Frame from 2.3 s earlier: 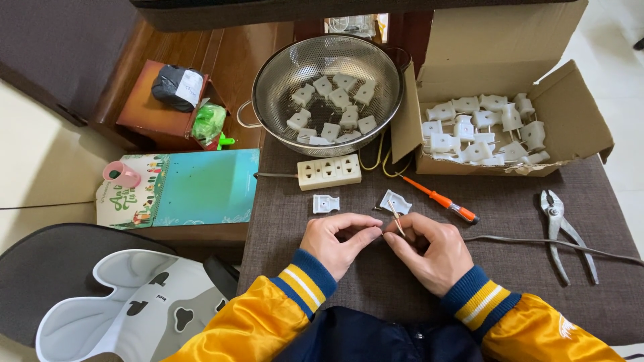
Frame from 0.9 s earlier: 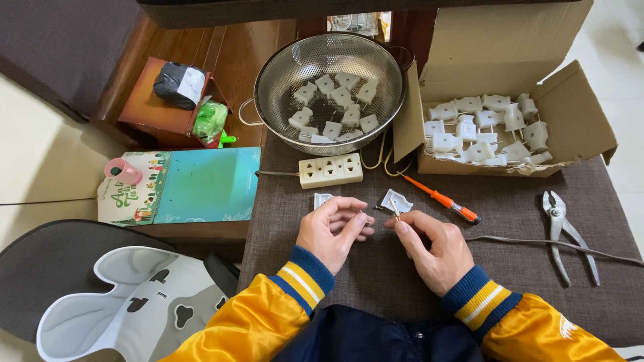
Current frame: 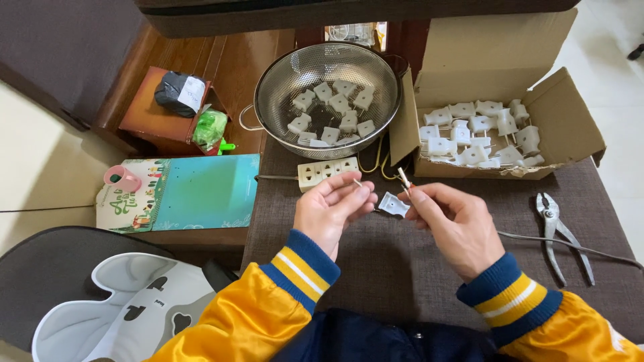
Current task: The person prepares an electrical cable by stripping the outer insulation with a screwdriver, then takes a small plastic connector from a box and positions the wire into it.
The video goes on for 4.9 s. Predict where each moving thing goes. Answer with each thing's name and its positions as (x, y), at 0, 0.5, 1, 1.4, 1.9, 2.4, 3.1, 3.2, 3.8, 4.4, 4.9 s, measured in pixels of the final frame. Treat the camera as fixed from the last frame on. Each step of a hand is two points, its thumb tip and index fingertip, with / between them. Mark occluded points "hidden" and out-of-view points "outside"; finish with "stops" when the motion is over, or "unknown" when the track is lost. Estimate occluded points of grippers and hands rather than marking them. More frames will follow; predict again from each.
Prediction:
small metal plug pin: (358, 183) (364, 177) (369, 178) (374, 183) (375, 185) (376, 187) (377, 195) stops
left hand: (369, 191)/(361, 176) (373, 179)/(366, 171) (373, 180)/(369, 174) (378, 184)/(375, 176) (381, 188)/(377, 176) (383, 193)/(378, 181) (386, 198)/(381, 189) (387, 198)/(382, 189) (386, 201)/(378, 189) (383, 202)/(383, 196) (384, 207)/(386, 203)
right hand: (413, 194)/(402, 200) (415, 205)/(402, 188) (404, 210)/(398, 198) (401, 211)/(395, 198) (403, 213)/(395, 200) (401, 213)/(398, 199) (400, 210)/(399, 206) (400, 211)/(399, 206) (400, 212)/(394, 205) (399, 221)/(398, 209) (397, 229)/(396, 218)

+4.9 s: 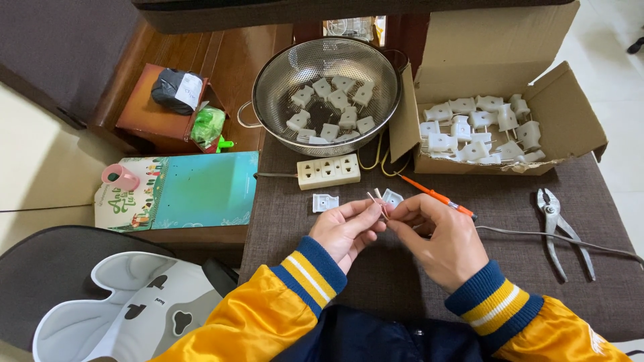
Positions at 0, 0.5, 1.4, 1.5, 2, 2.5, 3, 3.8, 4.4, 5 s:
grey electrical cable: (506, 231) (503, 239) (461, 230) (450, 231) (450, 231) (449, 230) (450, 229) (450, 230) (450, 229) (444, 228)
small metal plug pin: (373, 198) (367, 204) (359, 203) (358, 203) (358, 203) (359, 204) (362, 206) stops
orange screwdriver: (437, 196) (437, 196) (430, 201) (420, 207) (421, 212) (420, 211) (422, 214) (423, 214) (425, 211) (423, 208)
left hand: (381, 205)/(384, 201) (372, 210)/(378, 209) (364, 212)/(370, 211) (364, 212)/(370, 210) (363, 212)/(369, 210) (365, 213)/(371, 212) (366, 216)/(372, 213) stops
right hand: (394, 228)/(394, 217) (404, 217)/(405, 206) (456, 201)/(441, 199) (447, 205)/(434, 206) (448, 205)/(433, 210) (448, 204)/(434, 208) (447, 203)/(442, 211) (447, 202)/(441, 210) (445, 196)/(447, 206) (441, 197)/(450, 199)

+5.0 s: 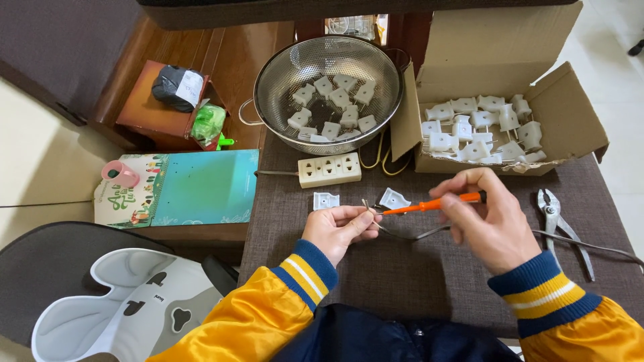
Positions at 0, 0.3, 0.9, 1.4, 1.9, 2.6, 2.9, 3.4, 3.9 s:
orange screwdriver: (429, 205) (432, 206) (431, 210) (431, 215) stops
right hand: (444, 196)/(453, 198) (446, 188)/(449, 202) (438, 201)/(446, 214) (433, 208)/(442, 222) (434, 216)/(439, 222) (433, 215)/(433, 221) (432, 213)/(434, 229) (433, 210)/(438, 232) (433, 209)/(441, 233)

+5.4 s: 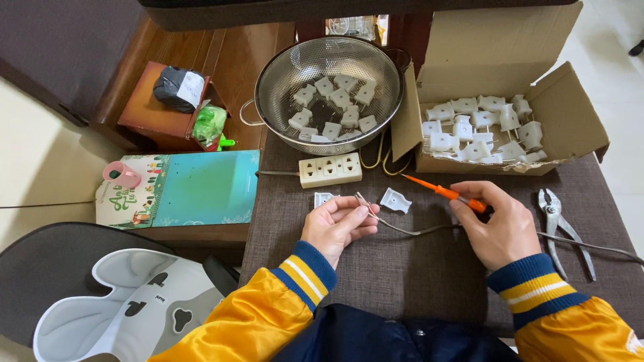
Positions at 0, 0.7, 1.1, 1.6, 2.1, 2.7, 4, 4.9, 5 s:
grey electrical cable: (458, 226) (517, 233) (497, 226) stops
small metal plug pin: (362, 200) (362, 200) (376, 218) (378, 208) (379, 208) (381, 205) stops
left hand: (367, 210)/(365, 205) (368, 211)/(364, 201) (383, 227)/(376, 219) (360, 229)/(365, 225) (336, 224)/(333, 215) (354, 212)/(351, 213) (368, 209)/(367, 202) (361, 202)/(356, 204) (362, 202)/(358, 204)
right hand: (454, 205)/(454, 191) (432, 215)/(431, 202) (394, 239)/(395, 229) (402, 231)/(399, 224) (402, 231)/(398, 224) (406, 228)/(401, 215) (401, 231)/(399, 219) (404, 229)/(404, 223) (404, 228)/(404, 224)

